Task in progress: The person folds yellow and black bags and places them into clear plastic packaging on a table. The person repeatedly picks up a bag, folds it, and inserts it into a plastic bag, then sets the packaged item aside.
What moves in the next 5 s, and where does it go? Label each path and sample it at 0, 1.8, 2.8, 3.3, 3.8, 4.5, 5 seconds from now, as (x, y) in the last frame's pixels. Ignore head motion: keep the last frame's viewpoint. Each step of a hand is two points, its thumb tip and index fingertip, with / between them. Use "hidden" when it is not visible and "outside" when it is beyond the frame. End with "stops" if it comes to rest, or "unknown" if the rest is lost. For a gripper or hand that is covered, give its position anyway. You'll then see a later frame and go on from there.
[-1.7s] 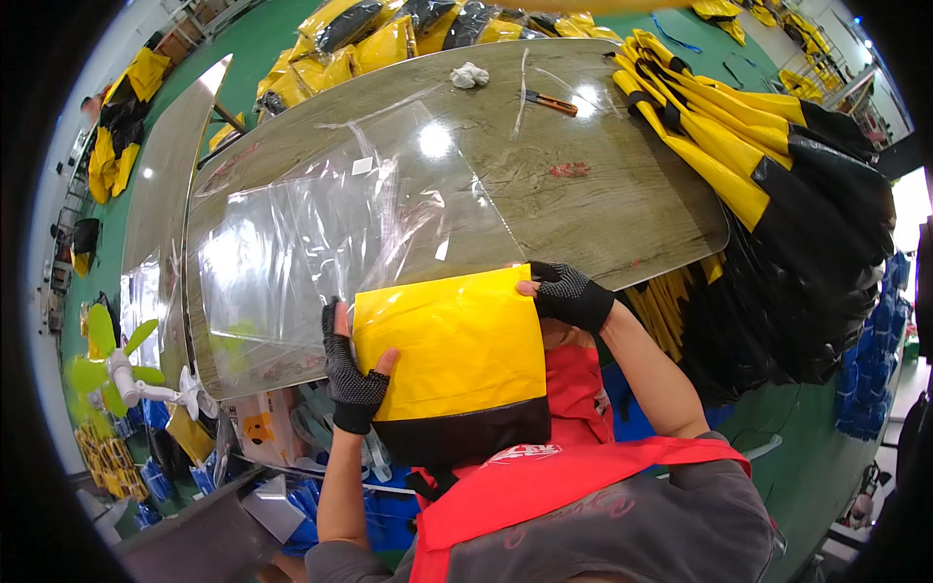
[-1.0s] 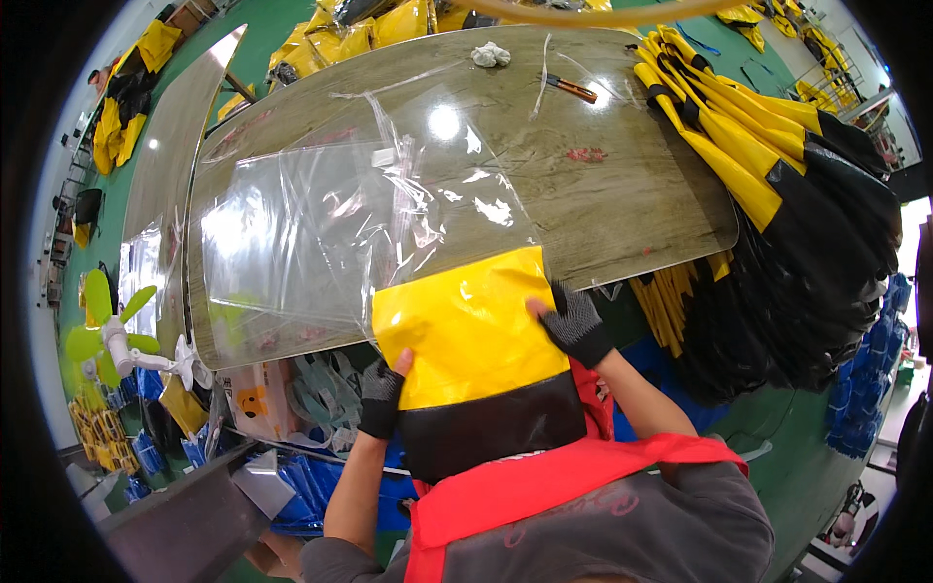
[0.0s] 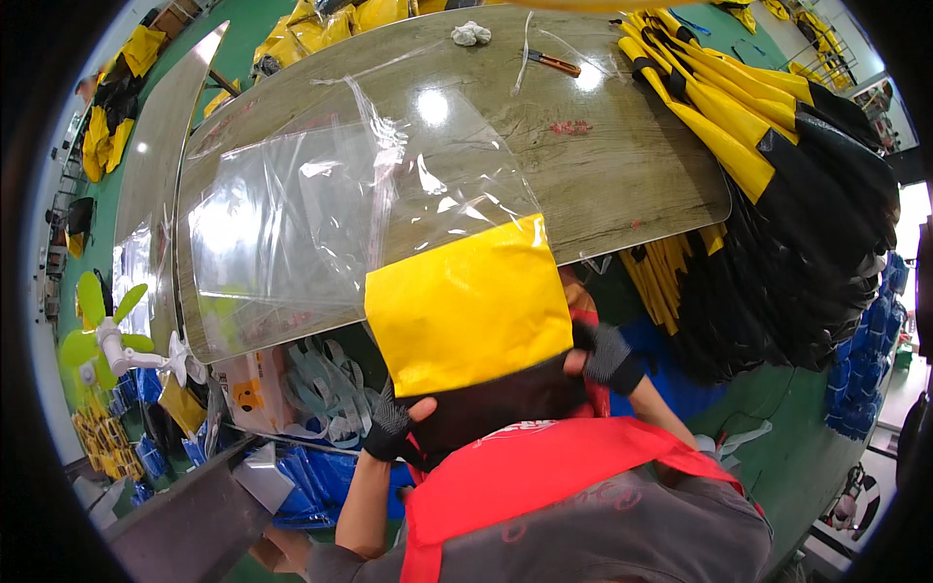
folded yellow and black bag: (475, 332) (498, 335) (490, 215) (494, 181) (503, 171) (470, 279) (457, 277)
clear plastic packaging bag: (449, 197) (490, 286) (459, 201) (479, 176) (505, 165) (467, 253) (451, 255)
left hand: (431, 403)/(419, 362) (427, 342)/(428, 318) (484, 373)/(470, 334) (488, 238)/(464, 135) (280, 148)/(332, 118) (333, 164)/(362, 169) (336, 148)/(366, 151)
right hand: (558, 353)/(558, 315) (566, 308)/(559, 297) (585, 267)/(584, 184) (542, 241)/(595, 134) (638, 131)/(615, 123) (517, 108)/(528, 109) (351, 147)/(360, 140)

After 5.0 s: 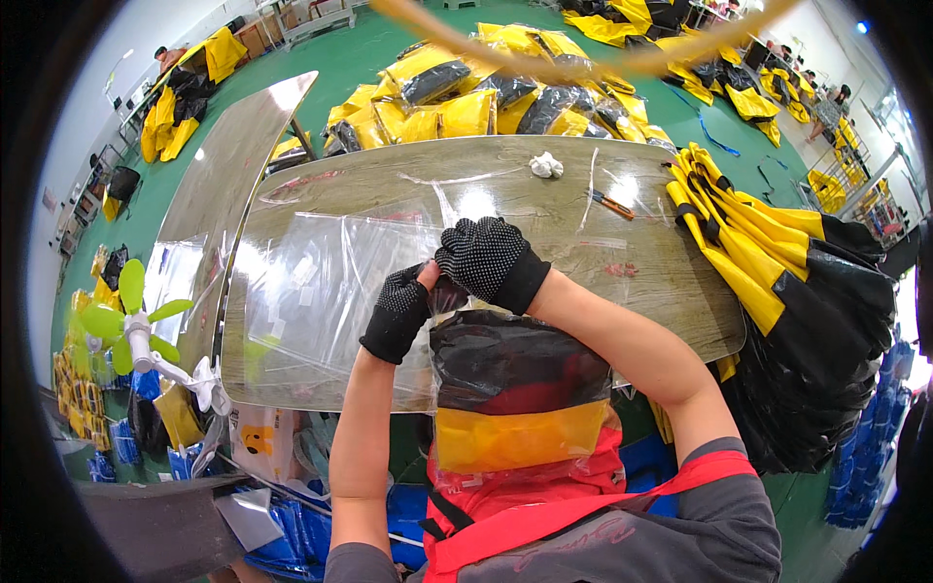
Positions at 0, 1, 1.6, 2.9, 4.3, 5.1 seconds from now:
folded yellow and black bag: (520, 391) (524, 430) (534, 425) (482, 416) hidden hidden
clear plastic packaging bag: (518, 372) (524, 415) (534, 413) (486, 408) hidden hidden
yellow and black bag with handles: hidden hidden hidden hidden (782, 232) (518, 312)
thin translucent adhesive backing strip: (455, 265) (693, 180) (614, 242) (614, 242) (614, 242) hidden
left hand: (435, 259)/(456, 267) (394, 305)/(422, 307) (370, 363)/(390, 346) (444, 374)/(468, 352) (579, 248)/(594, 266) (323, 319)/(326, 305)
right hand: (448, 262)/(454, 257) (735, 194)/(733, 188) (664, 349)/(637, 338) (574, 329)/(568, 313) (812, 276)/(811, 265) (678, 295)/(708, 280)

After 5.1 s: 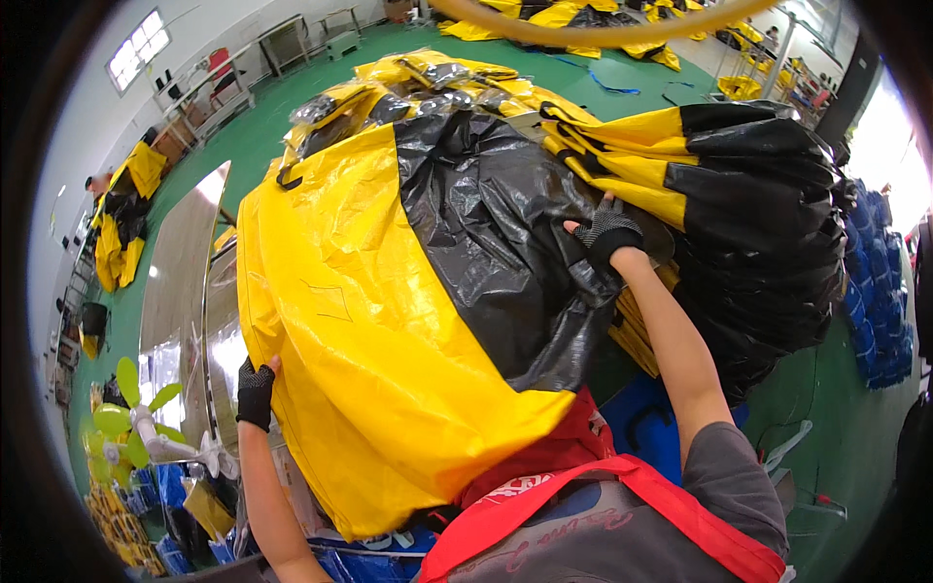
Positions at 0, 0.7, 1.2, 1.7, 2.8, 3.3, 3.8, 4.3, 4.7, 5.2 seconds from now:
yellow and black bag with handles: (423, 299) (429, 308) (442, 309) (440, 298) (434, 268) (434, 282) (438, 289) (426, 303) (449, 345) (447, 373)
left hand: (280, 361)/(281, 351) (283, 445)/(293, 438) (280, 455)/(265, 448) (272, 328)/(274, 323) (529, 340)/(530, 296) (530, 330)/(523, 284) (505, 274)/(490, 238) (435, 318)/(422, 272) (387, 429)/(367, 390) (329, 450)/(311, 426)
right hand: (568, 231)/(597, 206) (587, 270)/(584, 231) (574, 222)/(589, 206) (560, 191)/(578, 179) (517, 135)/(527, 116) (580, 192)/(609, 175) (553, 172)/(560, 133) (426, 207)/(406, 183) (549, 323)/(520, 313) (573, 380)/(554, 372)

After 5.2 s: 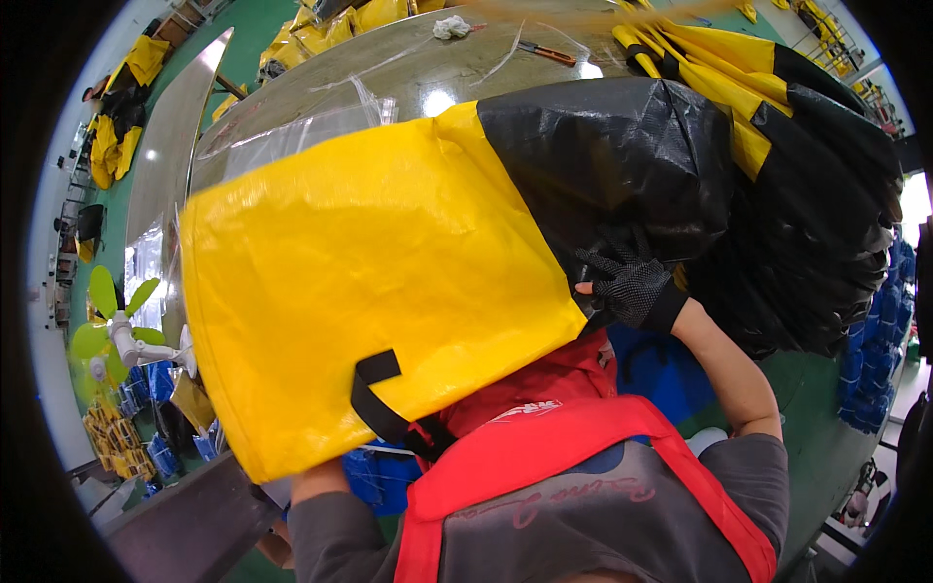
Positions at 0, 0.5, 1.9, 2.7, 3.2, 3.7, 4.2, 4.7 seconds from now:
yellow and black bag with handles: (459, 262) (486, 243) (464, 226) (467, 223) (479, 221) (472, 210) (406, 248) (402, 259)
left hand: (311, 337)/(294, 308) (431, 216)/(414, 156) (279, 382)/(252, 353) (344, 250)/(326, 213) (348, 223)/(317, 196) (551, 193)/(532, 142) (304, 257)/(289, 224) (257, 356)/(272, 338)
right hand: (602, 305)/(583, 290) (604, 201)/(608, 152) (529, 151)/(549, 151) (545, 163)/(564, 120) (589, 167)/(614, 155) (653, 158)/(652, 152) (463, 254)/(437, 227) (372, 268)/(362, 238)

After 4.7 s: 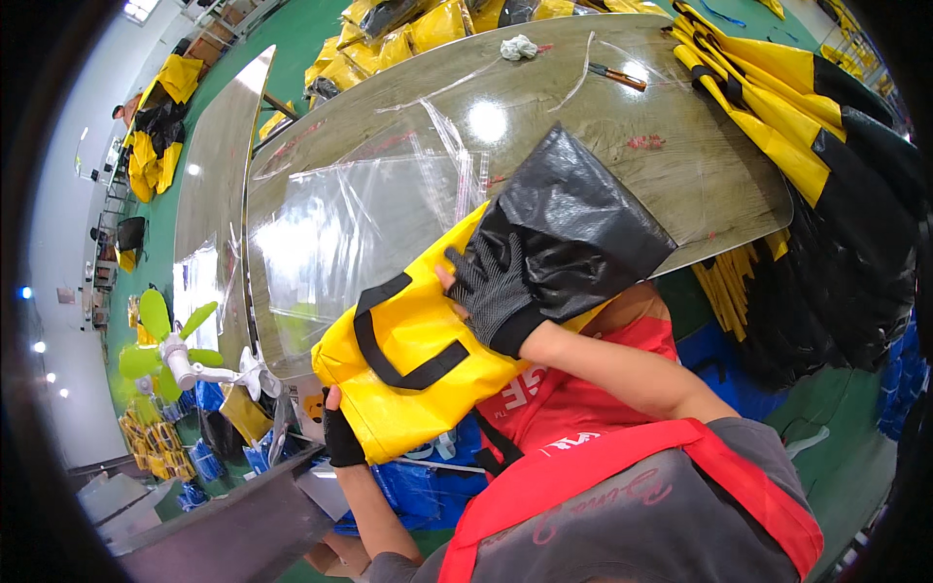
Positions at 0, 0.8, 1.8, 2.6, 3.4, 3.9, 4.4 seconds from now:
yellow and black bag with handles: (488, 291) (548, 246) (606, 184) (607, 232) (610, 288) (532, 357) (529, 348)
clear plastic packaging bag: hidden hidden hidden (387, 234) (415, 238) (422, 219) (473, 192)
left hand: (337, 391)/(349, 370) (609, 246)/(609, 187) (536, 245)/(537, 212) (430, 241)/(428, 219) (466, 264)/(472, 242) (485, 326)/(481, 287) (468, 335)/(450, 296)
right hand: (459, 302)/(446, 271) (493, 324)/(480, 296) (670, 227)/(667, 209) (676, 241)/(663, 212) (678, 285)/(662, 253) (538, 215)/(537, 226) (579, 256)/(574, 252)

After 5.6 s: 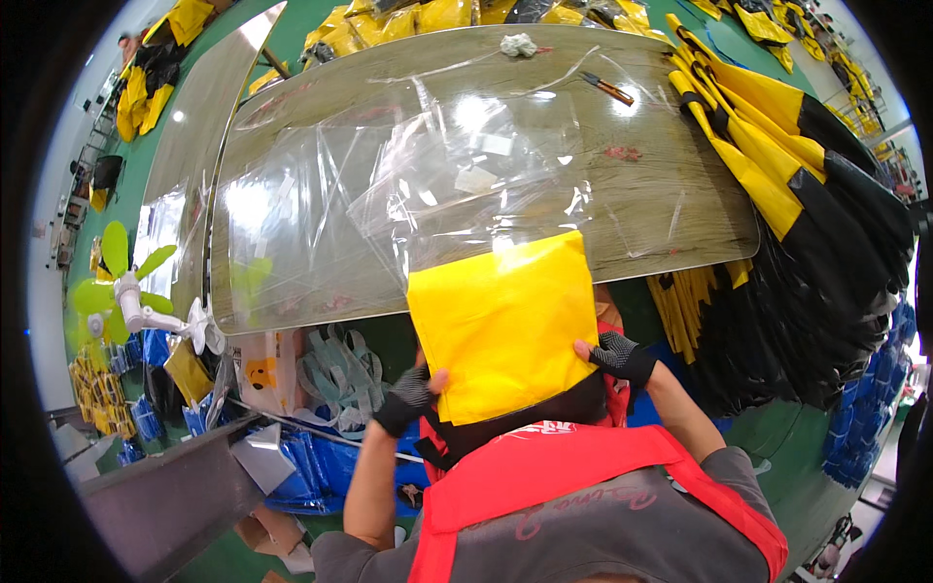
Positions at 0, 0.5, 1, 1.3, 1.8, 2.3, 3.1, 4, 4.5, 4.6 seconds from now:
yellow and black bag with handles: (506, 343) (500, 347) (526, 342) (520, 330) (530, 152) (575, 224) (580, 112) (529, 209) (543, 227) (547, 235)
clear plastic packaging bag: (488, 197) (496, 216) (517, 267) (511, 276) (511, 112) (554, 204) (550, 101) (521, 202) (520, 215) (527, 220)
left hand: (440, 356)/(446, 345) (425, 358)/(439, 335) (466, 360)/(469, 331) (473, 428)/(469, 373) (481, 290)/(448, 232) (537, 240)/(548, 125) (582, 333)/(564, 269) (354, 218)/(395, 178) (364, 223)/(362, 184) (421, 265)/(396, 215)
right hand: (574, 344)/(570, 333) (573, 377)/(557, 352) (594, 309)/(580, 299) (587, 397)/(589, 329) (623, 239)/(617, 205) (609, 261)/(637, 196) (646, 161)/(662, 109) (621, 161)/(614, 148) (640, 124)/(627, 120) (634, 131)/(621, 125)

